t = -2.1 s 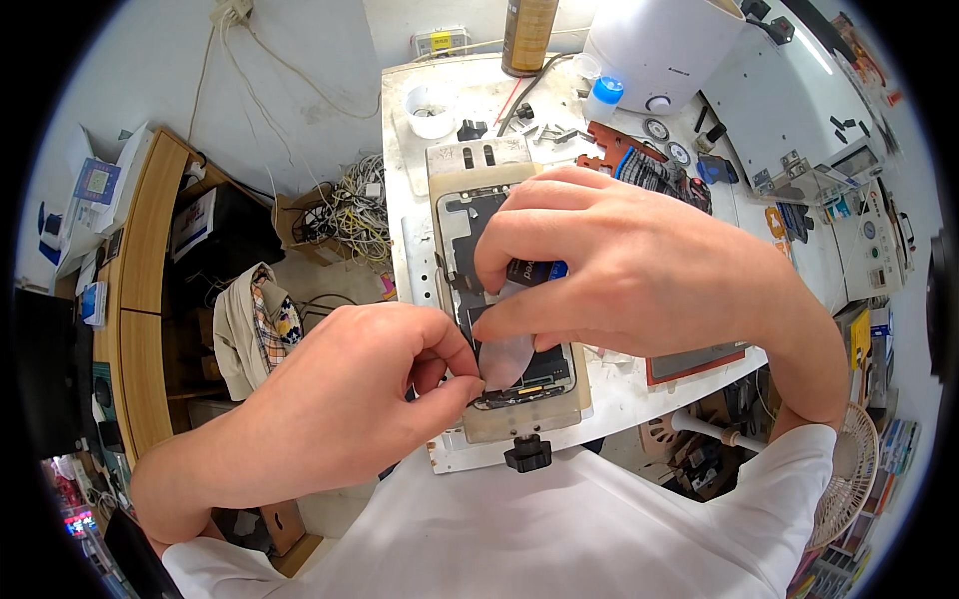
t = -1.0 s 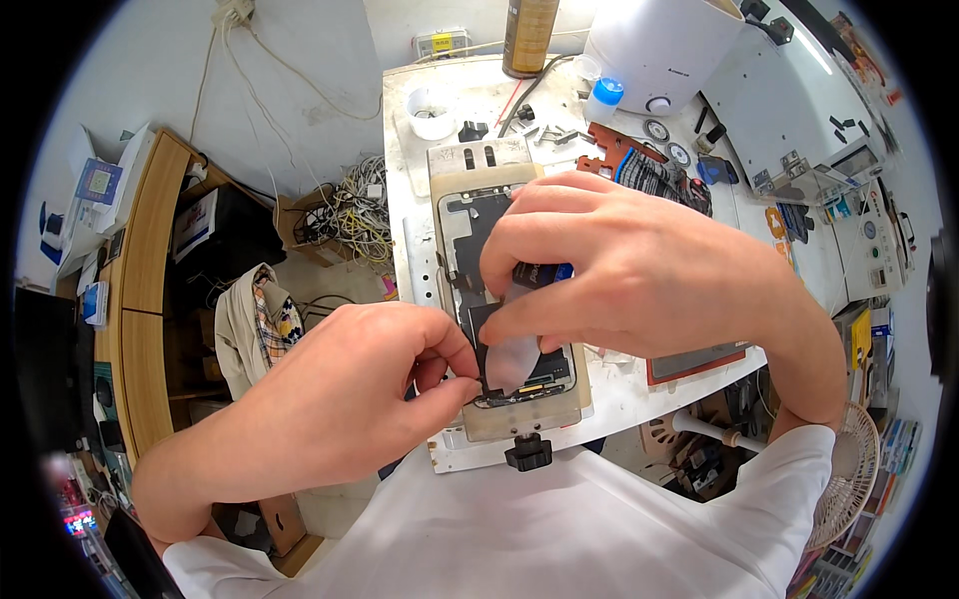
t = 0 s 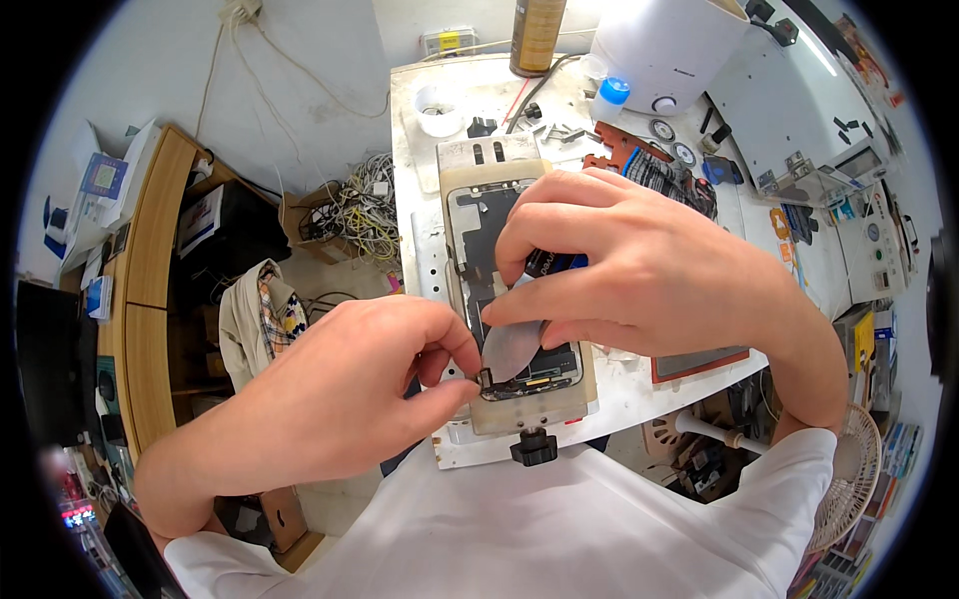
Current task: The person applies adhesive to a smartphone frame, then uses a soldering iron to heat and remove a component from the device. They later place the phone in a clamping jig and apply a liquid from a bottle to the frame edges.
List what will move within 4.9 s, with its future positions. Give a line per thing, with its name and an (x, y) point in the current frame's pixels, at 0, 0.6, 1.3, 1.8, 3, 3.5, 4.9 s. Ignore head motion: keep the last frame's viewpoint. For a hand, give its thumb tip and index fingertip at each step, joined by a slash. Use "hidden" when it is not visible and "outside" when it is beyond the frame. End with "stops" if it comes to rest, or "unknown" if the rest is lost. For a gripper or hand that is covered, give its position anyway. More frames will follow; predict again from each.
metal pry blade with black and blue handle: (523, 317) (526, 322) (543, 314) (608, 394) (547, 429) (541, 429) (528, 432)
left hand: (462, 389)/(453, 376) (453, 397)/(444, 397) (454, 392)/(443, 396) (451, 400)/(450, 384) (443, 385)/(463, 381) stops
right hand: (561, 344)/(510, 322) (568, 341)/(513, 321) (581, 337)/(531, 305) (631, 408)/(590, 385) (571, 446)/(562, 421) (563, 448)/(557, 421) (561, 460)/(549, 428)

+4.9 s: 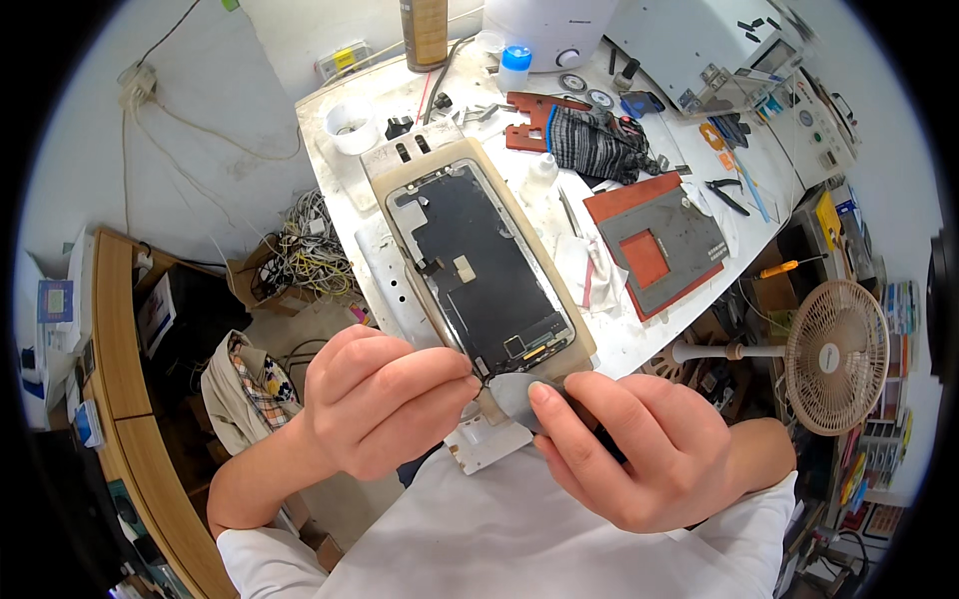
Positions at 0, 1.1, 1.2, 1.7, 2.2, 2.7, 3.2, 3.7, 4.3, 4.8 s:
metal pry blade with black and blue handle: (539, 407) (535, 413) (534, 413) (531, 416) (528, 419) (525, 420) (522, 422) (525, 423) (541, 440) (534, 440)
small translucent dropper bottle with white cap: (539, 177) (539, 177) (539, 177) (539, 177) (539, 177) (539, 177) (539, 177) (539, 177) (539, 177) (573, 162)
left hand: (443, 386)/(462, 375) (439, 373)/(464, 371) (439, 373)/(464, 371) (437, 376)/(462, 368) (437, 377)/(462, 369) (436, 382)/(460, 372) (458, 412)/(484, 415) (467, 420)/(490, 415) (465, 421)/(488, 410) (448, 422)/(480, 417)
right hand: (582, 423)/(559, 396) (577, 429)/(552, 402) (577, 432)/(553, 402) (565, 433)/(547, 404) (550, 427)/(546, 402) (544, 429)/(543, 403) (541, 427)/(543, 401) (537, 443)/(541, 406) (575, 207)/(591, 145) (560, 187)/(561, 135)

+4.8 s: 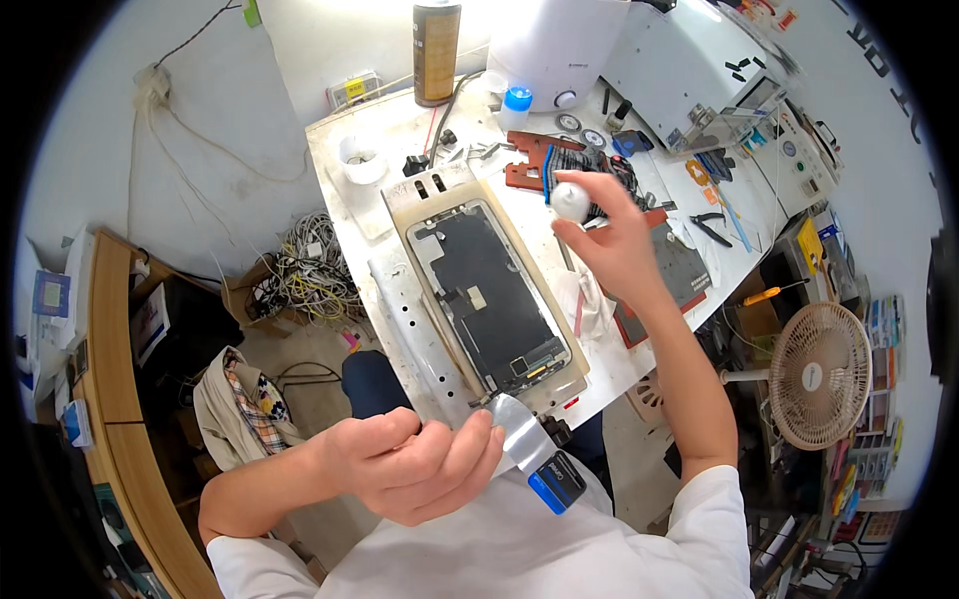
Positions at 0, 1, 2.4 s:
metal pry blade with black and blue handle: (533, 452) (531, 456) (511, 473)
small translucent dropper bottle with white cap: (571, 204) (585, 346) (533, 198)
right hand: (556, 225)/(559, 177) (608, 344)/(572, 334) (540, 519)/(534, 520)

